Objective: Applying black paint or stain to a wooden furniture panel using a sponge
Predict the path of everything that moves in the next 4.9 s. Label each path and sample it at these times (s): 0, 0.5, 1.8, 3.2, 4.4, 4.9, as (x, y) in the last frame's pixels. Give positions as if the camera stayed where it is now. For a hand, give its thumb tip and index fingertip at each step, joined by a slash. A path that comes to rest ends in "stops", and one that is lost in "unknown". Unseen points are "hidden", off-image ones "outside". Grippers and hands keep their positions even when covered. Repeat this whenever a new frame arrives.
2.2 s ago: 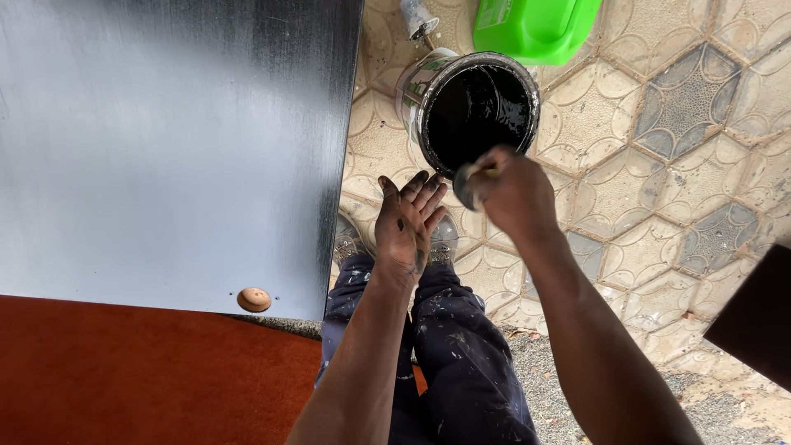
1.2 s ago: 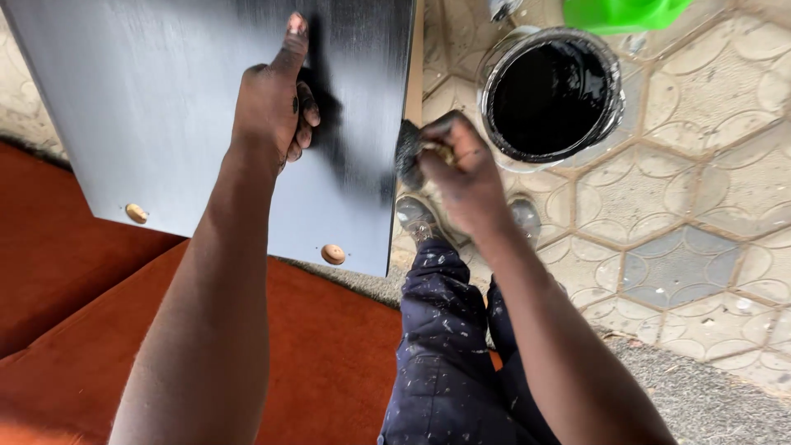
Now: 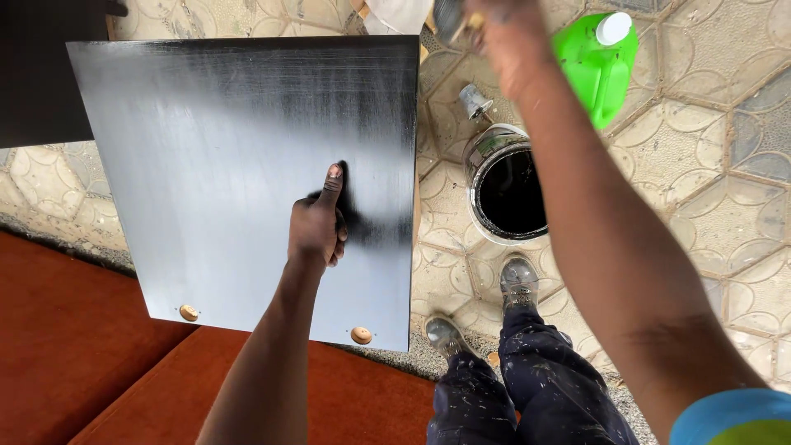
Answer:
black paint-soaked sponge: (450, 19) (418, 352) (423, 14) (433, 106) (416, 360) (385, 403)
black wooden panel with two hinge holes: (262, 192) (262, 192) (262, 192) (262, 192) (262, 192) (275, 224)
left hand: (336, 163)/(330, 220) (336, 165)/(339, 223) (330, 159)/(338, 218) (334, 156)/(329, 215) (341, 186)/(328, 234) (264, 324)/(270, 331)
right hand: (463, 17)/(468, 12) (421, 355)/(423, 350) outside (429, 100)/(413, 79) (423, 372)/(419, 355) (392, 401)/(385, 378)

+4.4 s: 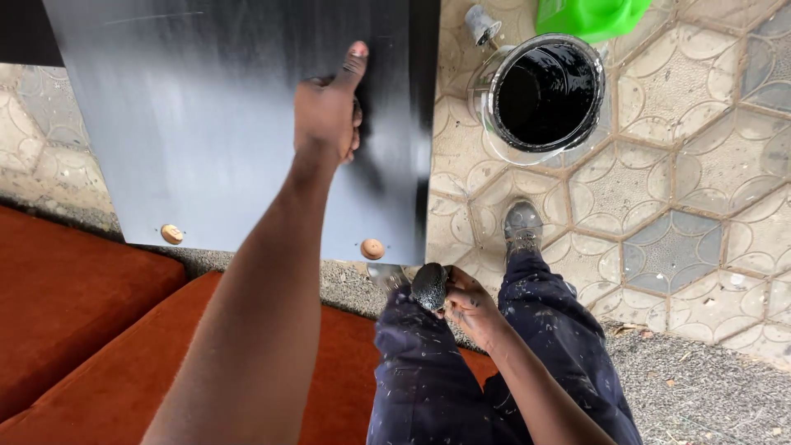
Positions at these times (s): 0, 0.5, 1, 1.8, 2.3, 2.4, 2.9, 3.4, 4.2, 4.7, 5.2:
black paint-soaked sponge: (430, 286) (399, 327) (439, 312) (518, 224) (317, 287) (293, 296) (351, 272) (409, 248) (504, 231) (207, 343) (411, 305)
black wooden panel with two hinge holes: (260, 111) (280, 129) (307, 118) (305, 166) stops
left hand: (361, 41)/(345, 108) (266, 238)/(271, 254) (332, 212)/(342, 215) (362, 200)/(336, 215) (351, 198)/(347, 206) (350, 198)/(345, 209) (348, 199)/(332, 214) (351, 192)/(333, 204) (353, 198)/(330, 213) (339, 203)/(317, 234) (327, 283)/(321, 318)
right hand: (438, 297)/(433, 281) (407, 324)/(399, 301) (456, 300)/(442, 289) (519, 221)/(536, 224) (321, 294)/(334, 293) (282, 306)/(295, 304) (270, 300)/(278, 301) (418, 254)/(410, 245) (505, 230)/(510, 223) (314, 320)/(310, 313) (417, 305)/(424, 295)

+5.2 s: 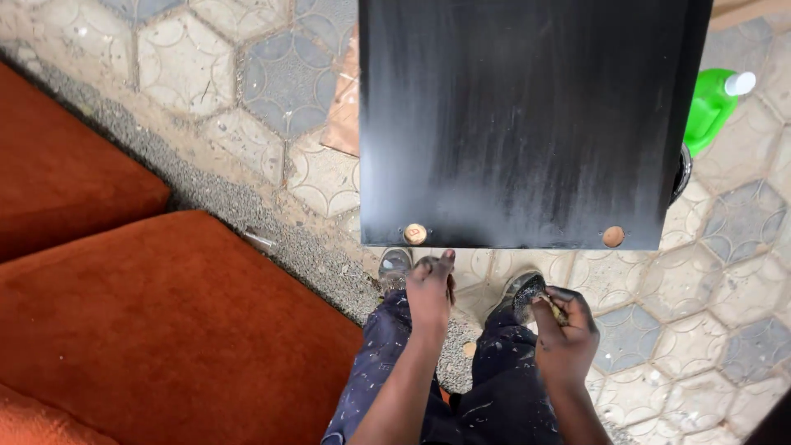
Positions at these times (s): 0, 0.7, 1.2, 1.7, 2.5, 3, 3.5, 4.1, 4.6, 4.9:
black paint-soaked sponge: (530, 298) (498, 275) (502, 280) (498, 275) (474, 255) (505, 245) (658, 239) (614, 167) (607, 169) (630, 185)
black wooden panel with two hinge holes: (525, 105) (528, 104) (517, 103) (487, 90) (490, 83) (471, 159) stops
left hand: (451, 253)/(439, 284) (414, 240)/(410, 247) (378, 219)/(384, 211) (334, 172)/(340, 173) (336, 167)/(348, 161) (388, 222)/(393, 217) (564, 285)/(571, 277) (648, 215)/(610, 202) (626, 208)/(602, 199) (612, 213)/(596, 201)
right hand: (541, 299)/(547, 293) (512, 273)/(520, 263) (516, 278)/(524, 271) (512, 272)/(520, 267) (489, 252)/(492, 242) (521, 243)/(523, 232) (673, 240)/(676, 232) (618, 163)/(620, 159) (612, 166)/(610, 160) (624, 169)/(625, 169)

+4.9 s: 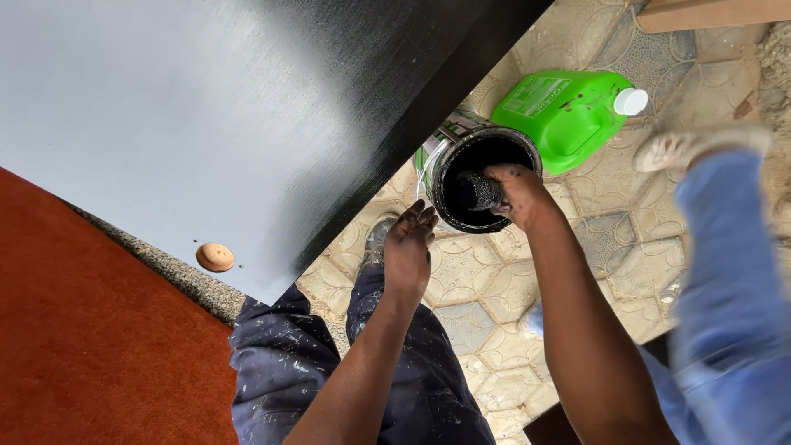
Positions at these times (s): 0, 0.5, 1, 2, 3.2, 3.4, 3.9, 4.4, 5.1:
black paint-soaked sponge: (480, 190) (470, 201) (484, 204) (327, 178) (248, 278) (501, 42) (193, 294) outside outside
left hand: (430, 223)/(425, 202) (423, 225)/(426, 203) (418, 237)/(432, 224) outside/(105, 87) outside/(60, 56) outside/(70, 70) outside/(76, 67) outside/(72, 79) outside/(47, 74)
right hand: (476, 170)/(483, 169) (467, 189)/(464, 181) (484, 189)/(472, 175) (323, 185)/(339, 165) (276, 309)/(217, 286) (521, 57)/(526, 57) (203, 306)/(184, 310) outside outside

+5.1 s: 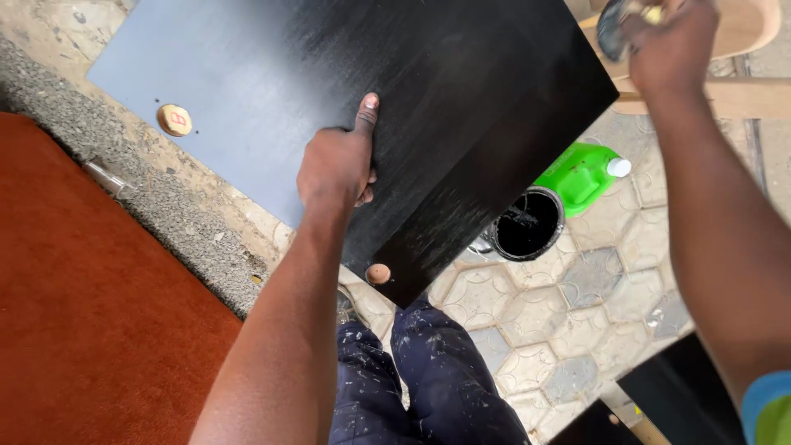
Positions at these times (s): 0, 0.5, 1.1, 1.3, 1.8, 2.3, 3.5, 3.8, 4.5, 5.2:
black paint-soaked sponge: (620, 27) (378, 318) (514, 220) (508, 211) (506, 215) (514, 233) (463, 180) (418, 158) (468, 136) (339, 250)
left hand: (370, 92)/(369, 168) (382, 93)/(378, 170) (505, 300)/(500, 317) (517, 283)/(507, 287) (521, 250)/(491, 248) (501, 240)/(491, 239) (365, 112)/(341, 174) (361, 81)/(336, 136) (347, 83)/(331, 132) (349, 70)/(329, 132)
right hand: (623, 17)/(658, 23) (381, 317)/(390, 298) (519, 213)/(523, 210) (510, 211)/(514, 215) (509, 216)/(512, 219) (520, 222)/(522, 223) (478, 175)/(470, 155) (423, 160)/(431, 153) (477, 142)/(481, 135) (356, 267)/(344, 273)

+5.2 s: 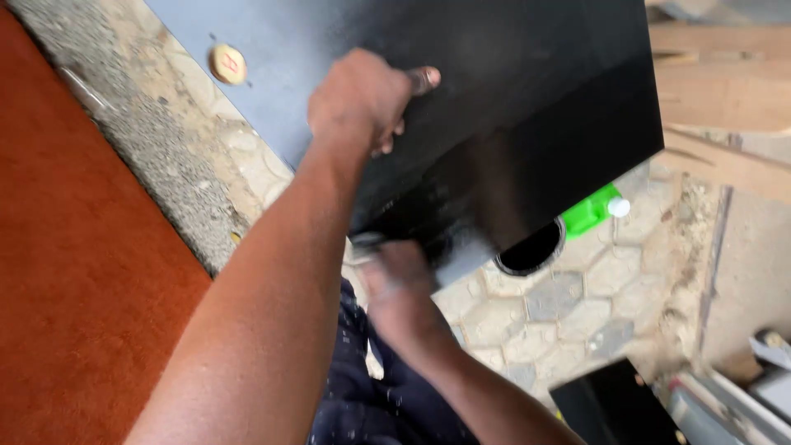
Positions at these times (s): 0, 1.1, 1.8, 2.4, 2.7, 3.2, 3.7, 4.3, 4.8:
black paint-soaked sponge: (366, 246) (677, 25) (647, 14) (322, 281) (520, 286) (503, 233) (498, 227) (498, 261) (502, 258)
left hand: (438, 71)/(402, 131) (429, 75)/(392, 138) (411, 33)/(387, 133) (421, 47)/(385, 119) (400, 146)/(395, 119) (508, 320)/(492, 312) (500, 305)/(484, 290) (475, 265)/(474, 257) (471, 256)/(471, 247)
right hand: (380, 266)/(368, 271) (678, 13)/(686, 6) outside (323, 284)/(324, 265) (530, 285)/(540, 278) (504, 228)/(510, 225) (494, 226)/(499, 226) (500, 254)/(499, 247) (498, 239)/(501, 245)

